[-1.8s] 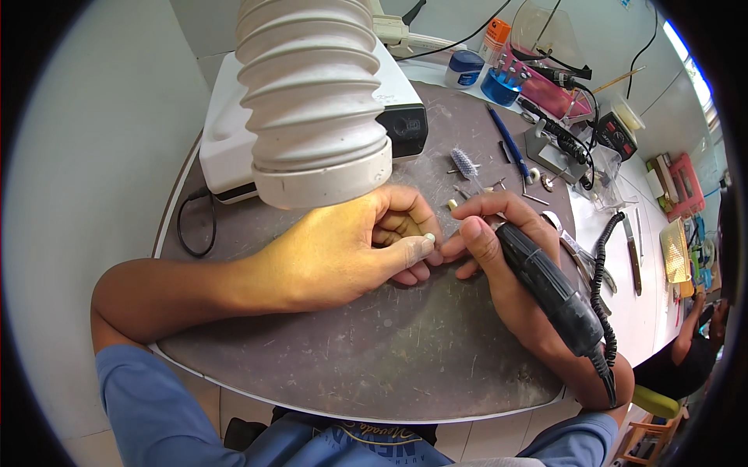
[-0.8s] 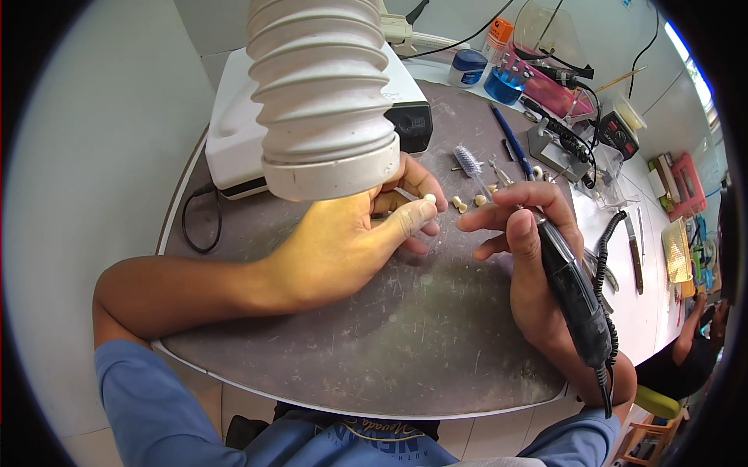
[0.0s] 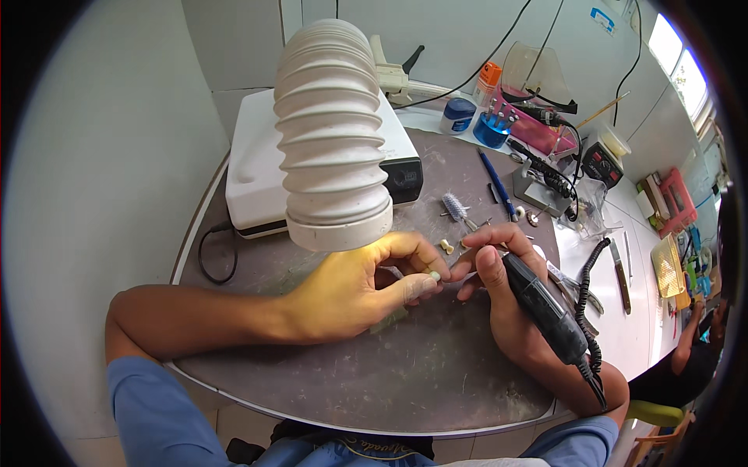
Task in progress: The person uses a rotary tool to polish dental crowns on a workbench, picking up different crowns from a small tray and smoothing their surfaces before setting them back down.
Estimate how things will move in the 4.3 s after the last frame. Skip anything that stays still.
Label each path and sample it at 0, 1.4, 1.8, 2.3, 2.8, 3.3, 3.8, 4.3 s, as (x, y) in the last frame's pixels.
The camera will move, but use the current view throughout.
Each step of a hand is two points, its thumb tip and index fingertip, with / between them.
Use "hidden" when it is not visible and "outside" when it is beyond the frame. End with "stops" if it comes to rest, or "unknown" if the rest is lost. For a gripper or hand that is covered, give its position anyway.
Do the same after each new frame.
right hand: (483, 243)/(466, 239) (474, 252)/(458, 248) stops

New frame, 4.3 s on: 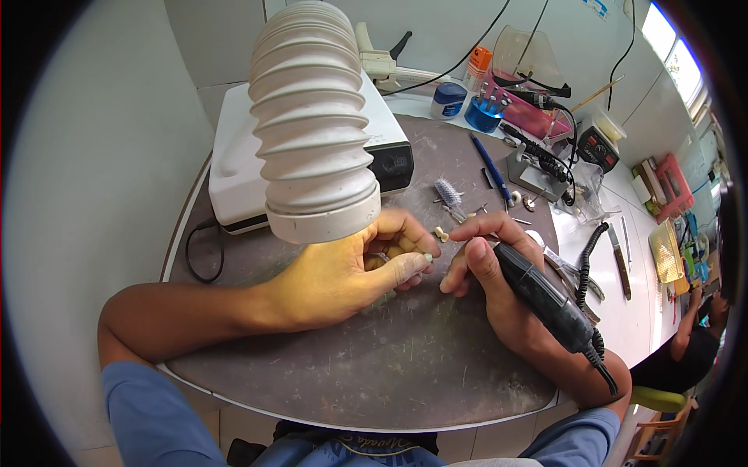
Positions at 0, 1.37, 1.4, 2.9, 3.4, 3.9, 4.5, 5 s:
black and silver rotary handpiece: hidden (534, 288) (534, 288) (535, 287) (566, 307) (555, 308) (532, 332) (517, 343)
small white dental crown: (428, 257) (423, 247) (423, 247) (423, 251) (434, 241) (436, 238) (433, 236) (429, 244)
left hand: (425, 261)/(429, 254) (419, 250)/(419, 184) (419, 250)/(418, 183) (425, 259)/(424, 249) (427, 238)/(438, 231) (434, 238)/(450, 233) (431, 239)/(433, 229) (429, 246)/(432, 235)

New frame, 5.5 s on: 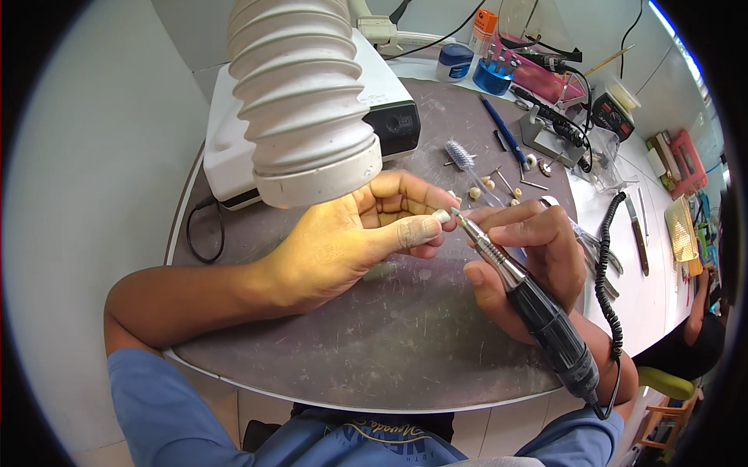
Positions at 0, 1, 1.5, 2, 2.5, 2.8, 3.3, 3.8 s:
black and silver rotary handpiece: (542, 318) (543, 313) (543, 313) (522, 330) (524, 331) (526, 331) (518, 328) (552, 302)
right hand: (464, 263)/(496, 232) (468, 258)/(498, 226) (468, 256)/(499, 227) (449, 279)/(481, 250) (447, 280)/(477, 252) (452, 280)/(480, 251) (449, 276)/(476, 250) (476, 246)/(501, 213)

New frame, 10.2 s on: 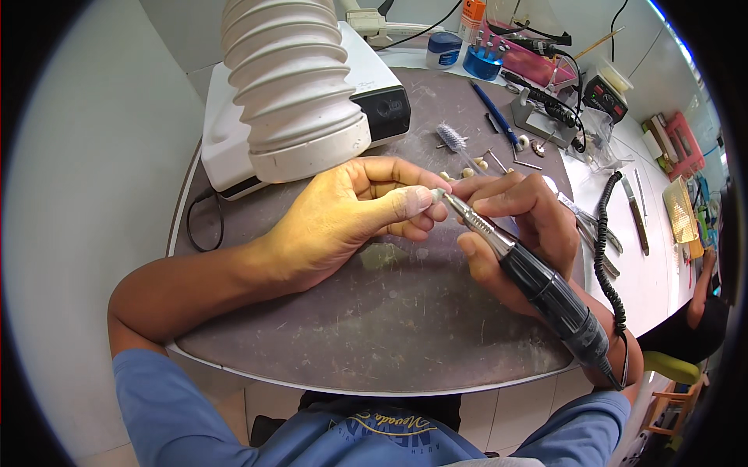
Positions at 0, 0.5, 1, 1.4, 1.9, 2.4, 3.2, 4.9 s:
black and silver rotary handpiece: (536, 284) (538, 284) (545, 266) (567, 233) (562, 209) (573, 205) (552, 232) (532, 250)
small white dental crown: (436, 195) (437, 194) (432, 192) (426, 184) (441, 197) (446, 205) (430, 161) (429, 176)
left hand: (430, 191)/(441, 188) (430, 188)/(443, 188) (431, 190)/(440, 184) (437, 187)/(427, 172) (445, 195)/(448, 190) (455, 208)/(448, 192) (421, 155)/(432, 150) (422, 171)/(437, 164)
right hand: (465, 234)/(486, 203) (468, 232)/(487, 203) (474, 219)/(493, 189) (492, 166)/(505, 155) (497, 135)/(489, 116) (520, 120)/(504, 104) (463, 155)/(462, 124) (458, 214)/(487, 174)

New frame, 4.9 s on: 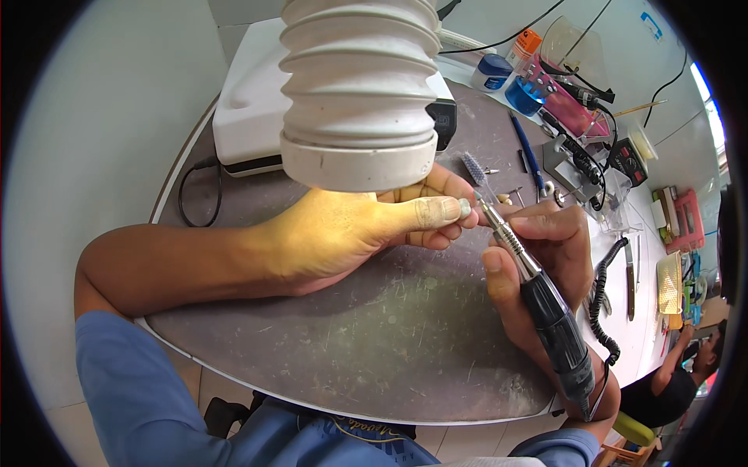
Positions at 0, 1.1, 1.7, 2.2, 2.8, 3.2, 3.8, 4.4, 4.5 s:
black and silver rotary handpiece: (546, 309) (539, 313) (537, 313) (538, 314) (536, 313) (530, 311) (525, 297) stops
small white dental crown: (464, 208) (463, 213) (461, 212) (461, 211) (460, 209) (456, 207) (456, 194) (461, 186) (461, 185)
left hand: (461, 203)/(473, 197) (460, 212)/(469, 210) (458, 209)/(468, 208) (456, 211)/(467, 205) (452, 202)/(465, 200) (456, 207)/(464, 204) (458, 186)/(463, 179) stops
right hand: (481, 255)/(522, 222) (473, 257)/(506, 229) (470, 255)/(502, 227) (473, 256)/(505, 226) (471, 254)/(502, 227) (475, 246)/(502, 220) (484, 227)/(512, 210) stops

